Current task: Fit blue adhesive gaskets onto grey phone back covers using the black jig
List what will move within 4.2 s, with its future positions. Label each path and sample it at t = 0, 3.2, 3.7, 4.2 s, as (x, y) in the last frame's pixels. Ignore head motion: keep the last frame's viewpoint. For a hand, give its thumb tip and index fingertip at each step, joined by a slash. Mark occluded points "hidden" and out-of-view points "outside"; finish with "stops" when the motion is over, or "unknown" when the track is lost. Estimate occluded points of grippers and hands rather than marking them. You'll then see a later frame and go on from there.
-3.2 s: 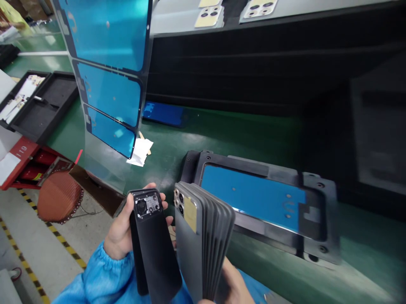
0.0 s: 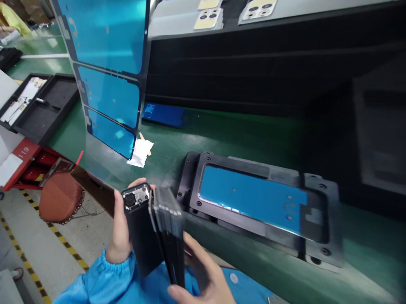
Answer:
stack of grey phone back covers: (170, 236) hidden hidden (285, 247)
single grey back cover with black inside: (143, 228) (129, 244) (136, 243) (154, 248)
left hand: (116, 186)/(141, 181) (138, 183)/(159, 191) (138, 181)/(159, 194) (140, 200)/(175, 208)

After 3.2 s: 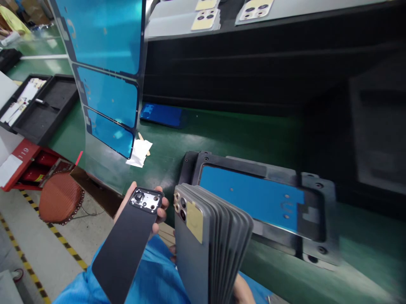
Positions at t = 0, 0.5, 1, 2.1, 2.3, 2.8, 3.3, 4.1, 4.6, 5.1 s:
stack of grey phone back covers: hidden hidden (280, 246) (257, 233) (250, 230) (249, 230) (250, 231) (251, 232) (256, 233) (253, 231)
single grey back cover with black inside: (127, 243) (134, 242) (151, 246) (155, 241) (155, 242) (156, 240) (158, 236) (155, 239) stops
left hand: (136, 183)/(157, 191) (136, 181)/(156, 194) (137, 200)/(172, 207) (147, 206)/(180, 210) (144, 204)/(178, 208) (148, 212)/(180, 209) (137, 232)/(175, 213) (122, 271)/(162, 220) (119, 280)/(157, 225) (113, 275)/(163, 226)

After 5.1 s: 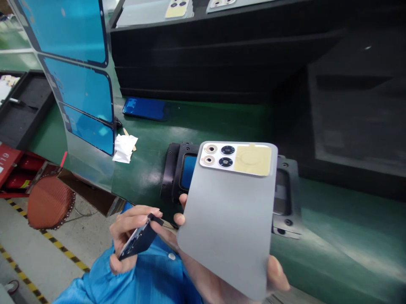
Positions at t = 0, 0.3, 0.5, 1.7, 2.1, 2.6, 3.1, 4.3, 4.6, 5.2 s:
stack of grey phone back covers: (228, 215) (224, 215) (222, 216) (206, 215) (234, 227) (227, 222) (225, 222) (222, 222) (221, 222) (218, 221)
single grey back cover with black inside: (140, 238) (141, 239) (142, 239) (136, 244) (132, 250) (107, 248) (109, 243) (138, 247) (146, 239) (146, 232)
left hand: (97, 279)/(146, 221) (95, 296)/(143, 224) (85, 280)/(129, 223) (95, 287)/(125, 243) (90, 191)/(124, 181) (119, 185)/(140, 192) (124, 183)/(133, 199) (103, 190)/(129, 186) (97, 189)/(120, 184) (100, 186)/(121, 183)
right hand: (282, 259)/(228, 184) (268, 256)/(219, 190) (268, 257)/(215, 194) (254, 248)/(200, 196) outside/(205, 211) (270, 269)/(216, 208) (270, 266)/(220, 200) (263, 268)/(217, 205) (263, 266)/(209, 204) (258, 268)/(193, 211)

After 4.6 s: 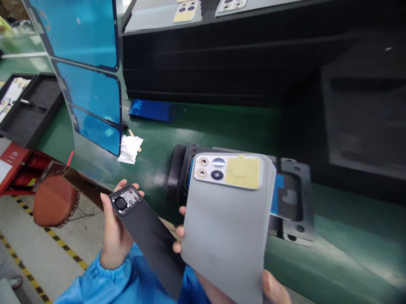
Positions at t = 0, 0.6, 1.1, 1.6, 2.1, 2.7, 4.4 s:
stack of grey phone back covers: (227, 225) (224, 223) (221, 222) (218, 223) (218, 225) (218, 224) outside
single grey back cover with black inside: (150, 239) (150, 232) (150, 230) (141, 241) (114, 247) (145, 242) (179, 260)
left hand: (102, 188)/(125, 183) (106, 185)/(126, 182) (107, 182)/(126, 184) (107, 187)/(132, 181) (129, 184)/(145, 191) (129, 186)/(151, 187) (201, 217)/(205, 227)
right hand: (270, 270)/(215, 206) (265, 272)/(198, 213) (259, 270)/(193, 212) (258, 270)/(187, 216) (258, 270)/(199, 215) (234, 272)/(196, 222) outside

